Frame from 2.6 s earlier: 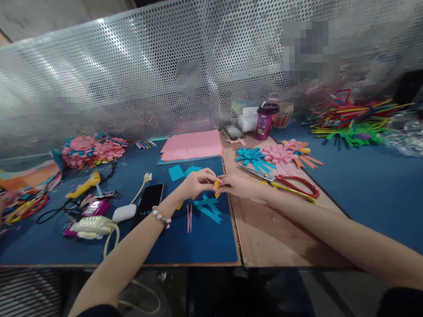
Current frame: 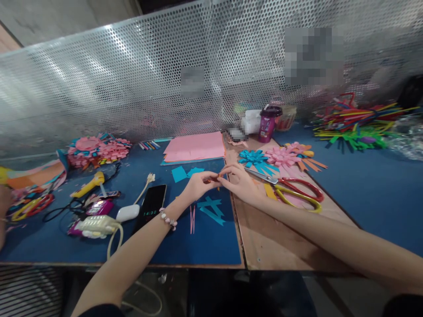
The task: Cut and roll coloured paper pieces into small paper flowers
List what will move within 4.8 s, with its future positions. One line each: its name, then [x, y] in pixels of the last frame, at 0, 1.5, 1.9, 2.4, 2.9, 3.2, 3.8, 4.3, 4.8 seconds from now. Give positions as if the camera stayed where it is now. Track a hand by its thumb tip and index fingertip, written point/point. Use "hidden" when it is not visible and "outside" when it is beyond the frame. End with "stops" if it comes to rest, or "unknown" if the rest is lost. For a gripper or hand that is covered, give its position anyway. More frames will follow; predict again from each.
left hand: [222, 185]/[222, 180] [215, 172]/[219, 168] [218, 174]/[221, 170] [218, 174]/[220, 170] [216, 173]/[215, 169] [216, 175]/[214, 171] [216, 174]/[215, 172] [218, 175]/[216, 172] [218, 176]/[219, 172]
right hand: [221, 178]/[222, 176] [219, 180]/[219, 183] [218, 181]/[217, 184] [218, 180]/[216, 183] [220, 178]/[217, 181] [218, 180]/[217, 183] [218, 180]/[219, 184] [219, 180]/[218, 181] [218, 181]/[216, 182]

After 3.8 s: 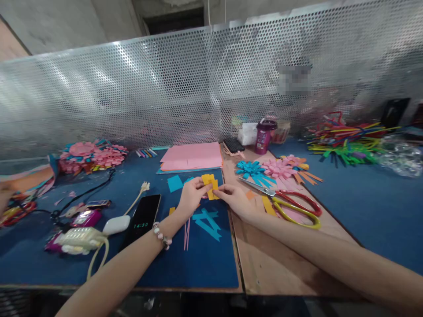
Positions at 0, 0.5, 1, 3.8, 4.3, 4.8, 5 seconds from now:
orange paper square: hidden hidden hidden [187, 197] [226, 219] [233, 210] [234, 210]
left hand: [213, 185]/[211, 182] [214, 185]/[213, 182] [215, 186]/[216, 182] [193, 204]/[190, 195] [237, 232]/[231, 204] [235, 210]/[231, 209] [232, 205]/[233, 210]

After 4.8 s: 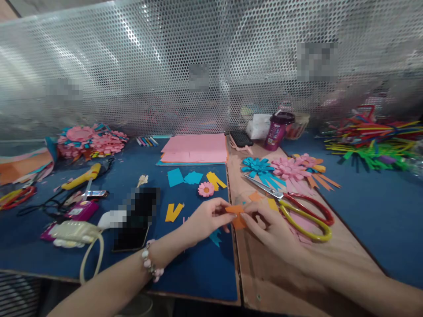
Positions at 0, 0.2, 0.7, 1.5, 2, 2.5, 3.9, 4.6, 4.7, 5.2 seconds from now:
orange paper square: [237, 217] [238, 218] [236, 218] [236, 221] [238, 226] [239, 222] [239, 228] [241, 231] stops
left hand: [239, 217]/[235, 214] [237, 211]/[236, 215] [231, 207]/[237, 209] [237, 219]/[240, 203] [238, 222]/[236, 202] [241, 231]/[239, 226] [237, 227]/[235, 236] [238, 231]/[239, 238] stops
right hand: [244, 215]/[242, 216] [245, 217]/[241, 213] [247, 219]/[237, 215] [247, 222]/[242, 216] [240, 218]/[237, 220] [247, 219]/[243, 221] [241, 222]/[238, 224] [242, 223]/[243, 226] stops

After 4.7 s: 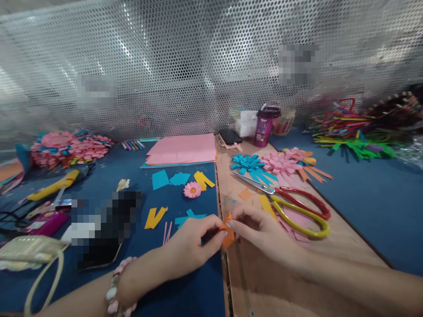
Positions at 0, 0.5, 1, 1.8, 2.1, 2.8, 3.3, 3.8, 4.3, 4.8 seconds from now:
orange paper square: [228, 232] [228, 232] [228, 233] [228, 241] [227, 244] [220, 226] [222, 221] [224, 214] [224, 226] [221, 220]
left hand: [225, 233]/[228, 241] [225, 234]/[226, 242] [225, 235]/[227, 244] [226, 237]/[225, 247] [227, 238]/[224, 250] [221, 222]/[220, 231] [218, 215]/[220, 233] [216, 212]/[214, 228] [221, 219]/[220, 222] [221, 216]/[220, 224]
right hand: [226, 222]/[230, 226] [227, 223]/[230, 226] [227, 223]/[231, 229] [227, 227]/[233, 232] [227, 229]/[230, 232] [228, 221]/[225, 224] [226, 225]/[222, 206] [230, 212]/[228, 213] [236, 225]/[224, 206] [233, 222]/[227, 220]

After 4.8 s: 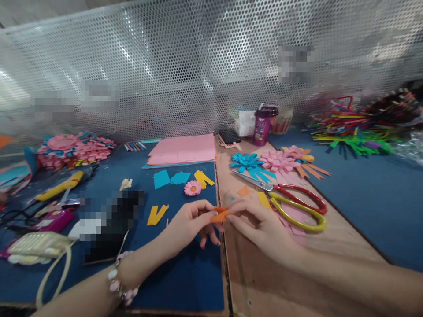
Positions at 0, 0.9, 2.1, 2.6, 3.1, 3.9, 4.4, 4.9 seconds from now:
orange paper square: [220, 215] [223, 212] [222, 216] [228, 213] [229, 214] [219, 214] [212, 209] [206, 199]
red and yellow scissors: [272, 189] [272, 189] [272, 189] [272, 189] [272, 189] [274, 190] [274, 183] [257, 160]
left hand: [220, 211]/[219, 219] [219, 216]/[219, 210] [218, 213]/[219, 212] [220, 214]/[221, 209] [221, 214]/[220, 206] [218, 212]/[217, 211] [211, 204]/[209, 205] [207, 197]/[206, 192]
right hand: [231, 216]/[225, 215] [225, 214]/[224, 215] [226, 215]/[223, 211] [222, 219]/[226, 229] [219, 222]/[220, 226] [277, 200]/[289, 195] [296, 191]/[301, 192] [273, 176]/[264, 174]

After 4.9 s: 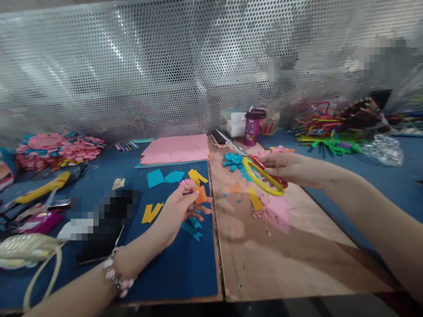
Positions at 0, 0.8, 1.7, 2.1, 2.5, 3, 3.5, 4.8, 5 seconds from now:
orange paper square: [201, 195] [187, 182] [178, 179] [178, 180] [179, 181] [185, 183] [187, 182] [188, 177] [188, 177]
red and yellow scissors: [247, 158] [235, 180] [228, 193] [229, 191] [229, 190] [229, 188] [226, 190] [229, 194] [229, 194]
left hand: [202, 192]/[201, 189] [185, 181]/[188, 176] [176, 177]/[175, 173] [177, 177]/[177, 173] [178, 177]/[179, 175] [189, 181]/[191, 183] [190, 182]/[192, 184] [194, 183]/[193, 178] [193, 181]/[193, 178]
right hand: [262, 172]/[254, 171] [243, 201]/[235, 191] [239, 209]/[246, 192] [241, 207]/[247, 187] [242, 207]/[245, 187] [244, 204]/[246, 184] [246, 205]/[244, 200] [247, 206]/[250, 206] [245, 206]/[252, 209]

